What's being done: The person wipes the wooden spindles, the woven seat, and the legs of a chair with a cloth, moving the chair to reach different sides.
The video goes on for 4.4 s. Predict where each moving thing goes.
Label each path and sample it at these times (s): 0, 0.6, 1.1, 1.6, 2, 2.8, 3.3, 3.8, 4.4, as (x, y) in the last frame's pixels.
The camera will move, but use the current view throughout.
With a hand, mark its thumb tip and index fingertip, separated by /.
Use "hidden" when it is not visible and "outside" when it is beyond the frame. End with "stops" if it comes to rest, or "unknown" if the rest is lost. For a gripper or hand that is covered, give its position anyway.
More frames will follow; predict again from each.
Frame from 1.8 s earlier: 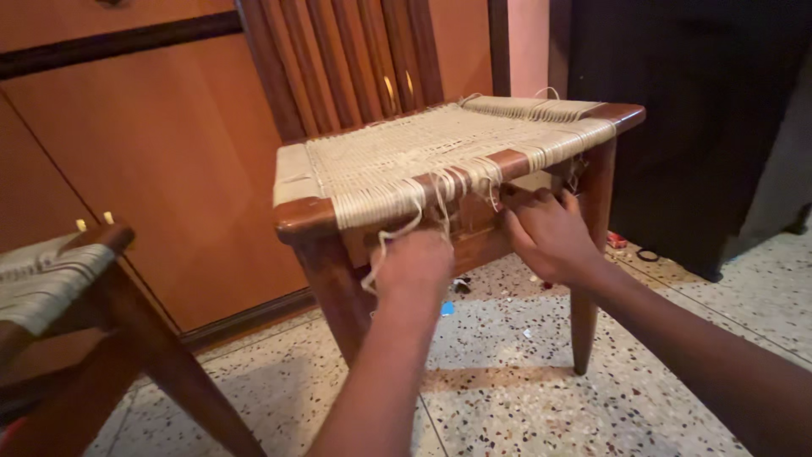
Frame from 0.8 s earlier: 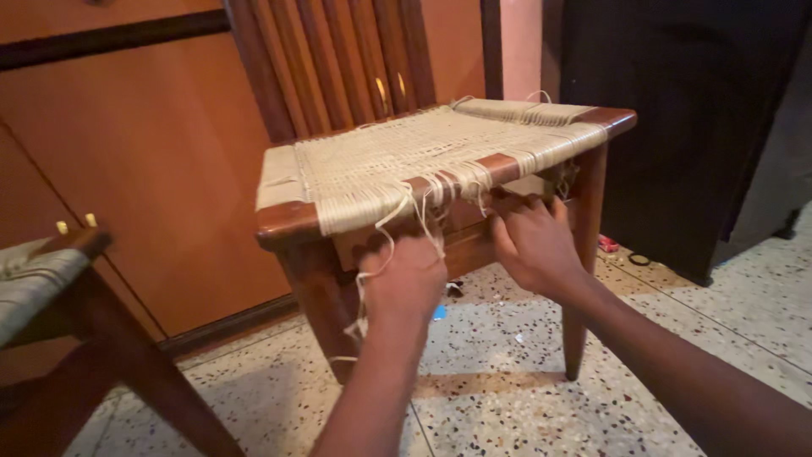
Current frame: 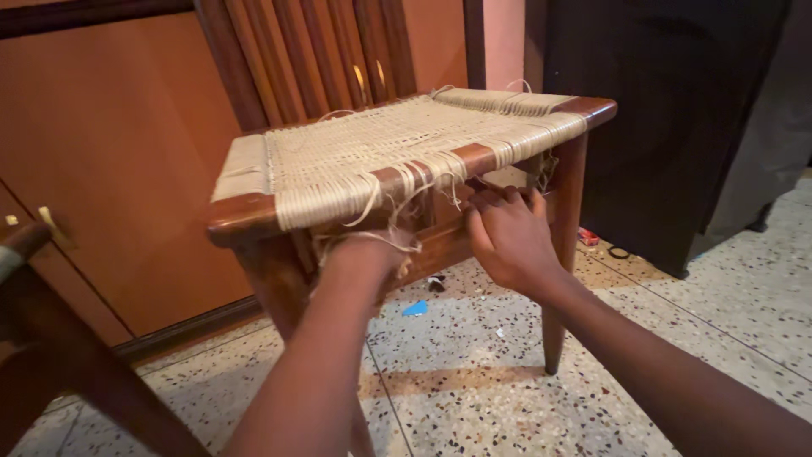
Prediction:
orange cloth: (401, 269) (418, 263) (465, 238) (447, 235) (444, 233) hidden hidden hidden hidden
left hand: (414, 226)/(414, 238) (430, 222)/(419, 222) (471, 207)/(467, 212) (433, 216)/(436, 227) (422, 234)/(411, 217) (415, 232)/(411, 250) (382, 224)/(383, 238) (383, 201)/(373, 187) (400, 216)/(392, 219)
right hand: (475, 216)/(471, 203) (476, 220)/(481, 222) (477, 201)/(476, 221) (451, 207)/(464, 236) (437, 201)/(446, 223) (481, 196)/(490, 188) (492, 196)/(520, 216) (380, 244)/(400, 240) (454, 226)/(481, 246)

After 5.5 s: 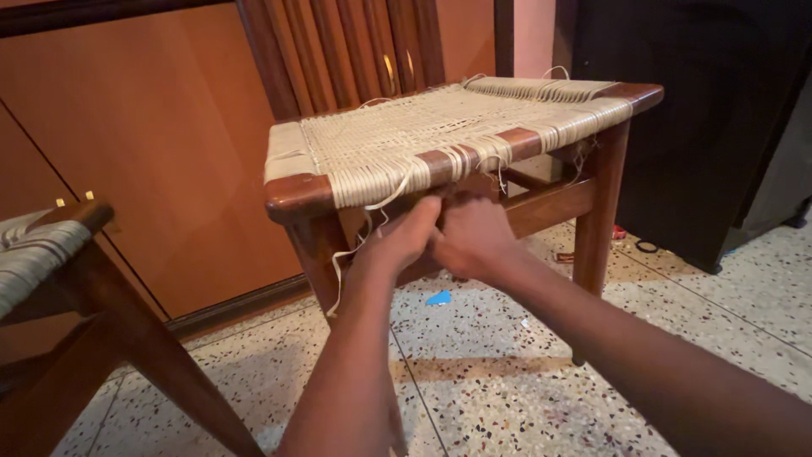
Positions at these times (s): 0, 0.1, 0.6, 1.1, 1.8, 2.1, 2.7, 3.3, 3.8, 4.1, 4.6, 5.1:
wooden chair with woven seat: (438, 129) (438, 129) (438, 129) (438, 129) (440, 114) (446, 114) (418, 122) (188, 121) stops
wooden chair with woven seat: (25, 254) (25, 254) (25, 254) (25, 254) (25, 254) (25, 254) (25, 254) (25, 254) (25, 254) (25, 254) outside outside
orange cloth: hidden hidden hidden hidden hidden hidden hidden (512, 195) (303, 282) (84, 250) (45, 287) (55, 300)
left hand: (441, 196)/(435, 219) (439, 199)/(441, 222) (460, 198)/(429, 212) (465, 202)/(424, 227) (470, 248)/(416, 231) (479, 246)/(432, 244) (478, 248)/(440, 258) (407, 272)/(393, 259) (29, 273)/(4, 292) outside outside outside
right hand: (434, 224)/(454, 232) (436, 226)/(460, 237) (518, 187)/(543, 205) (496, 202)/(525, 220) (522, 182)/(546, 193) (529, 180)/(546, 183) (544, 175)/(569, 163) (490, 197)/(505, 192) (267, 284)/(297, 272) (22, 261)/(107, 271) outside/(35, 258) outside/(12, 271)

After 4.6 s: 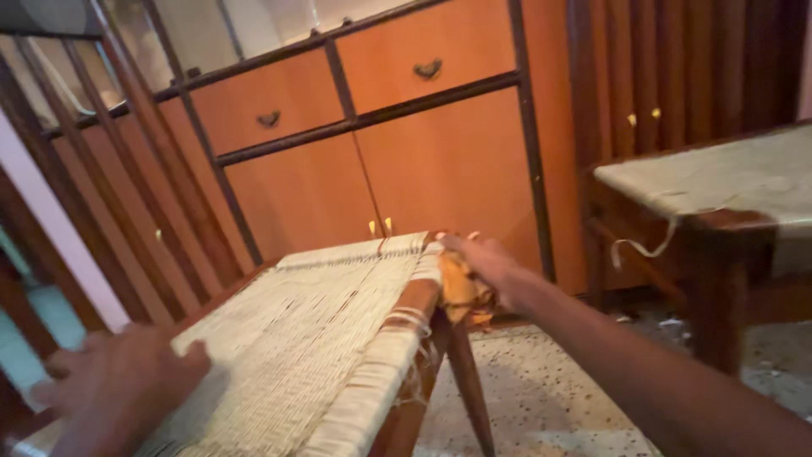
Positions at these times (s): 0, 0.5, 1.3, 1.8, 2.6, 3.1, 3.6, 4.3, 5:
wooden chair with woven seat: (273, 349) (284, 349) (409, 295) (414, 276) (435, 265) (426, 274) (443, 271) (416, 286) (404, 286)
orange cloth: (462, 287) (461, 297) (594, 307) (618, 297) (596, 311) (604, 291) (613, 286) (595, 271) (555, 231)
left hand: (200, 353)/(150, 357) (174, 393)/(103, 430) (288, 265)/(272, 289) (286, 283)/(319, 294) (314, 287)/(278, 313) (339, 326)/(323, 367) (338, 281)/(322, 307) (320, 319)/(318, 368) (294, 302)/(240, 298)
right hand: (443, 238)/(449, 267) (441, 253)/(435, 273) (580, 251)/(573, 277) (600, 231)/(602, 261) (582, 248)/(586, 270) (599, 223)/(603, 251) (594, 225)/(601, 254) (569, 216)/(586, 236) (518, 250)/(567, 240)

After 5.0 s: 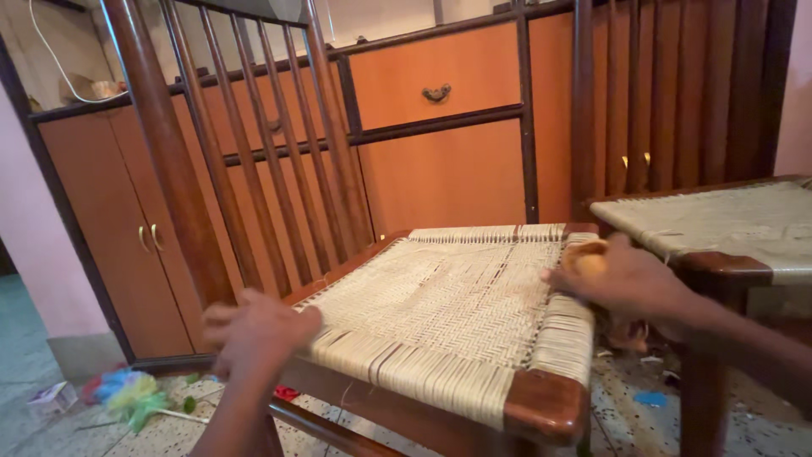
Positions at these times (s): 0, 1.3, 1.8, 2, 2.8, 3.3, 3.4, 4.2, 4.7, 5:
wooden chair with woven seat: (438, 298) (438, 298) (438, 298) (438, 298) (436, 282) (433, 286) (428, 282) (435, 319) (414, 278) (439, 279)
orange cloth: (586, 260) (503, 234) (302, 73) outside outside outside outside outside outside outside
left hand: (309, 313)/(250, 306) (316, 287)/(276, 284) (175, 76)/(149, 50) (113, 17)/outside outside/(124, 12) outside/(142, 13) outside/(155, 23) (213, 76)/(221, 91) outside/(181, 33) outside/(230, 20)
right hand: (551, 276)/(594, 270) (488, 250)/(518, 223) (290, 79)/(313, 59) outside outside outside outside/(137, 1) outside/(110, 6) outside outside

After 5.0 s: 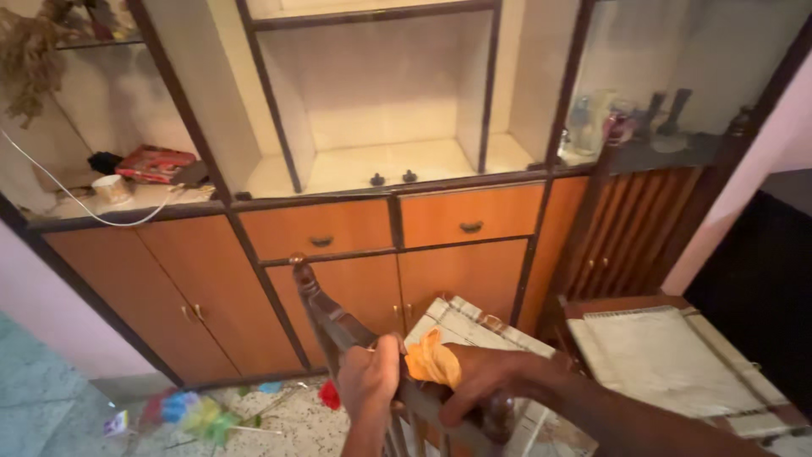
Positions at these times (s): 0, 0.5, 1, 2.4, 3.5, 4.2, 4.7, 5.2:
wooden chair with woven seat: (463, 381) (446, 402) (434, 394) (459, 383) (478, 398) (474, 412) (484, 418) (499, 426)
orange cloth: (433, 359) (484, 384) (495, 350) (626, 256) (612, 252) (625, 262) (657, 267) (680, 311)
left hand: (393, 339)/(391, 365) (433, 369)/(367, 425) (440, 347)/(384, 343) (588, 380)/(509, 379) (575, 376)/(485, 372) (586, 403)/(492, 400) (620, 425)/(515, 414) (622, 439)/(519, 419)
right hand: (450, 423)/(417, 395) (532, 433)/(498, 395) (513, 400)/(507, 354) (612, 277)/(619, 256) (598, 274)/(612, 241) (613, 293)/(609, 279) (645, 305)/(634, 292) (671, 339)/(666, 321)

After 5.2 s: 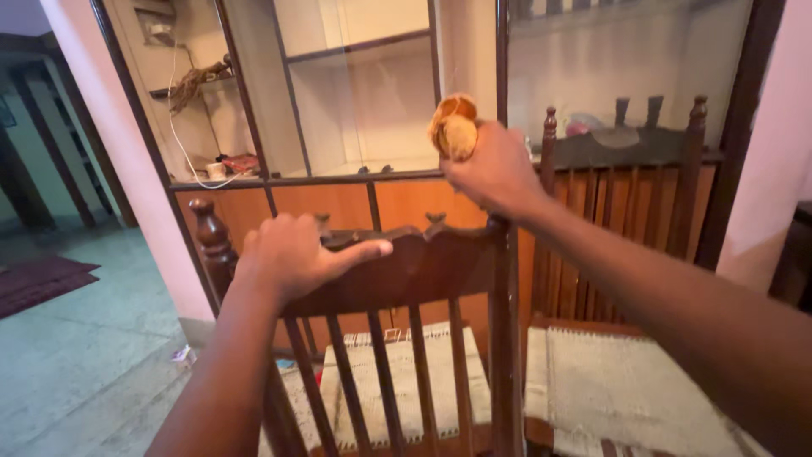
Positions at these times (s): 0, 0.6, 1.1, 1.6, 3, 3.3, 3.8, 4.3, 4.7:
wooden chair with woven seat: (393, 381) (369, 396) (388, 386) (374, 406) (388, 388) (388, 388) (374, 403) (375, 420) (370, 424)
orange cloth: (454, 128) (469, 125) (456, 132) (462, 129) (379, 211) (391, 211) (393, 214) (406, 212) (406, 206)
left hand: (382, 254)/(310, 247) (409, 258)/(323, 257) (393, 262)/(310, 260) (396, 255)/(308, 255) (389, 252)/(310, 266) (384, 253)/(305, 261) (364, 239)/(304, 283) (333, 238)/(308, 259) (366, 245)/(295, 266)
right hand: (448, 159)/(461, 157) (458, 154)/(470, 154) (450, 164)/(462, 168) (452, 155)/(463, 139) (387, 200)/(395, 187) (397, 196)/(406, 209) (396, 192)/(407, 210) (390, 204)/(409, 196) (394, 189)/(416, 202)

